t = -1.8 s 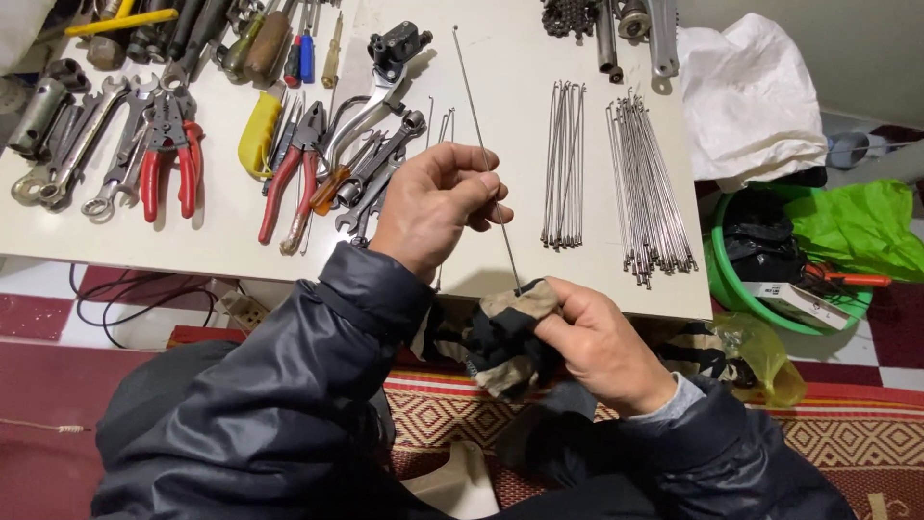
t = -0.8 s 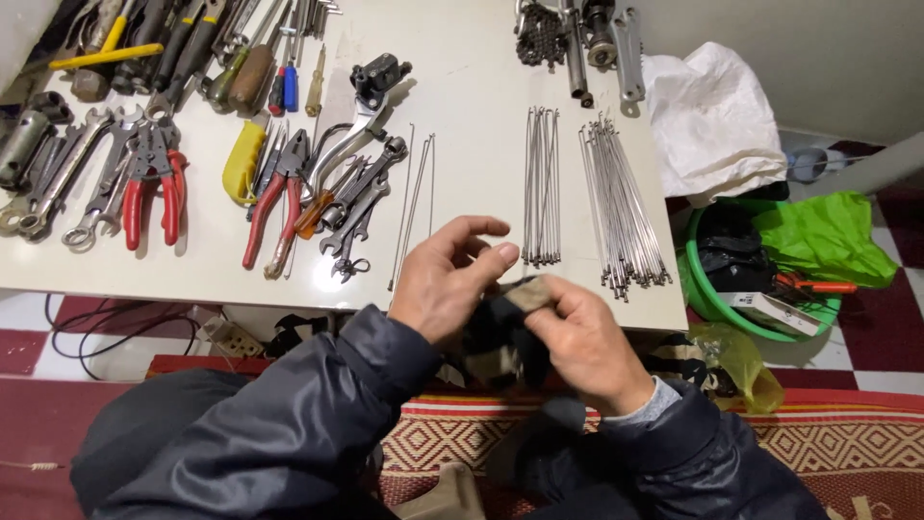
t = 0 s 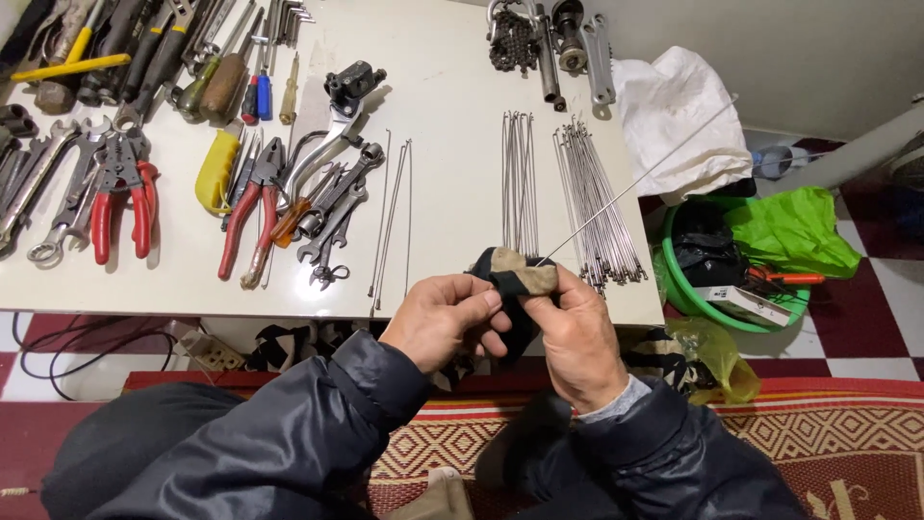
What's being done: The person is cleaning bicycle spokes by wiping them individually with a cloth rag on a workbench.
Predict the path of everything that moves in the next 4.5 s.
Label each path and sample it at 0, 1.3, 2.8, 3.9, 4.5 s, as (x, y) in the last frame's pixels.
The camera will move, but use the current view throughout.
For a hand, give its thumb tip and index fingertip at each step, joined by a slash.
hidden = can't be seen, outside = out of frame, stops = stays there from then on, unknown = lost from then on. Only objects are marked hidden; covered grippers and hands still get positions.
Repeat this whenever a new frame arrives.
black and beige striped rag: (513, 296) (587, 263) (596, 291) (542, 280) (543, 246)
thin steel bicycle spoke: (621, 198) (597, 241) hidden hidden hidden
thin steel bicycle spoke: (409, 224) (409, 224) (409, 224) (417, 214) (552, 204)
left hand: (497, 298)/(505, 306) (509, 356)/(509, 354) (479, 257)/(470, 268) (419, 274)/(423, 273) (465, 309)/(467, 307)
right hand: (513, 280)/(506, 274) (618, 218)/(617, 208) (624, 263)/(612, 249) (585, 221)/(566, 215) (577, 189)/(572, 166)

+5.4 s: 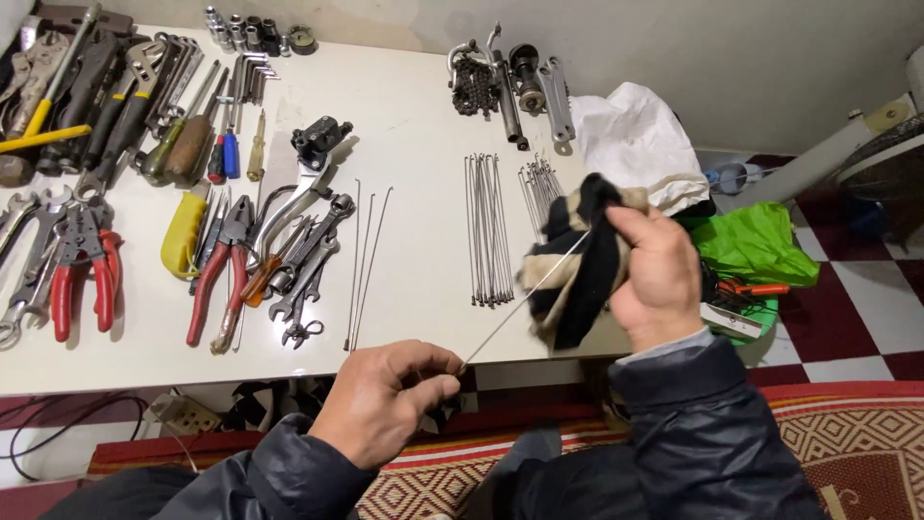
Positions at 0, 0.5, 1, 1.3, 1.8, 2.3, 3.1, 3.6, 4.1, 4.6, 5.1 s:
black and beige striped rag: (580, 260) (486, 328) (596, 251) (495, 336) (601, 253) (501, 344) (497, 347) (461, 400) (444, 376) (439, 391) (440, 385)
thin steel bicycle spoke: (537, 286) (538, 240) (545, 293) (526, 262) (553, 305) (531, 262) (545, 225) (448, 297) (409, 259) (380, 236) (407, 266)
left hand: (456, 384)/(459, 375) (461, 356)/(466, 347) (465, 388)/(473, 383) (468, 362)/(478, 355) (474, 388)/(486, 386) (469, 355)/(479, 349) (481, 344)/(476, 328) (460, 299)/(463, 287) (438, 297)/(432, 291) (404, 260)/(409, 245) (433, 292)/(432, 286)
right hand: (611, 211)/(607, 206) (492, 301)/(476, 298) (634, 215)/(627, 196) (504, 307)/(481, 286) (637, 216)/(634, 203) (512, 296)/(494, 294) (496, 300)/(490, 303) (446, 363)/(461, 388) (446, 344)/(457, 370) (438, 365)/(431, 390) (440, 347)/(434, 366)

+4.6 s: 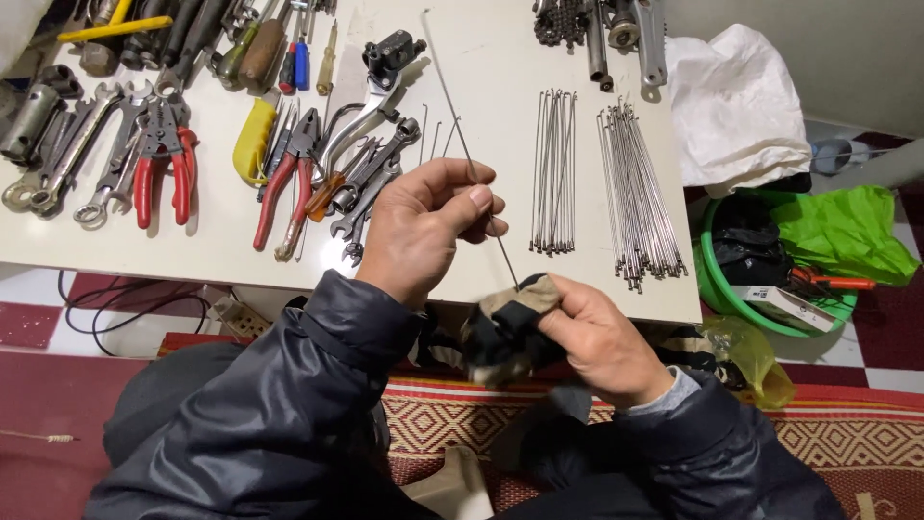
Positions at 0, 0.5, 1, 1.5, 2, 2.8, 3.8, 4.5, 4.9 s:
black and beige striped rag: (510, 328) (506, 324) (504, 337) (506, 341) (505, 331) (510, 320) (541, 353) (541, 353) (516, 355)
thin steel bicycle spoke: (469, 159) (488, 198) (480, 193) (461, 171) (439, 159) (417, 155) (542, 167) (545, 168) hidden
left hand: (488, 190)/(494, 176) (511, 230)/(508, 224) (501, 219)/(496, 214) (476, 193)/(480, 183) (464, 178)/(459, 173) (442, 164)/(441, 162) (549, 200)/(539, 196) (553, 193)/(530, 185) (440, 228)/(419, 234)
right hand: (512, 302)/(501, 326) (511, 287)/(501, 305) (504, 302)/(512, 332) (509, 299)/(516, 334) (520, 297)/(506, 309) (525, 287)/(506, 293) (544, 340)/(576, 353) (557, 351)/(583, 357) (523, 345)/(552, 361)

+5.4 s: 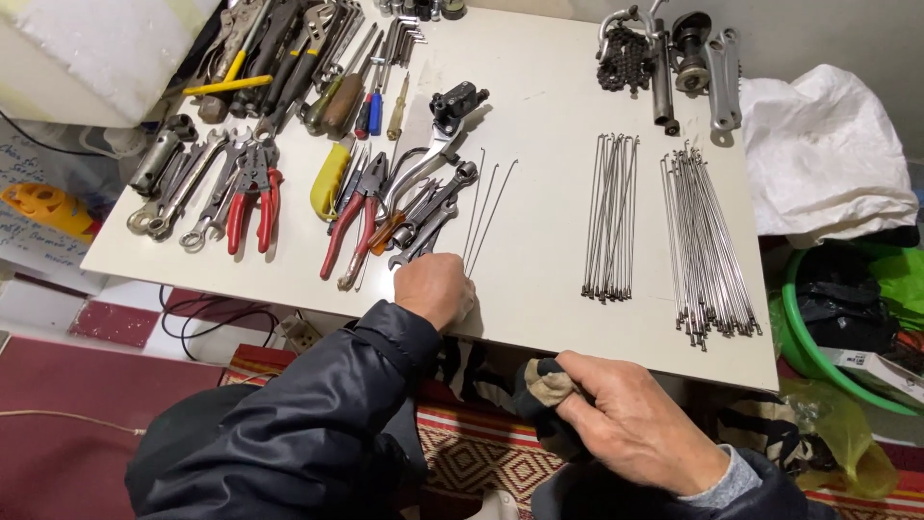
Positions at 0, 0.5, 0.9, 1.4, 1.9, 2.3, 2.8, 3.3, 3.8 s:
black and beige striped rag: (546, 402) (550, 403) (579, 367) (590, 337) (726, 277) (623, 342) (712, 295) (692, 298) (631, 330)
thin steel bicycle spoke: (489, 224) (500, 228) (548, 234) (689, 255) (716, 292) (752, 242) (724, 296) (715, 290) (725, 272)
left hand: (463, 283)/(453, 291) (472, 289)/(456, 296) (497, 287)/(493, 299) (571, 328)/(571, 333) (580, 367)/(577, 377) (590, 337)/(592, 328) (585, 364)/(580, 363) (583, 355)/(573, 364) (590, 350)/(593, 359)
right hand: (540, 385)/(588, 406) (541, 386)/(585, 407) (591, 340)/(570, 343) (593, 309)/(584, 305) (765, 241)/(768, 227) (634, 302)/(618, 293) (764, 253)/(769, 235) (738, 254)/(736, 241) (643, 317)/(620, 309)

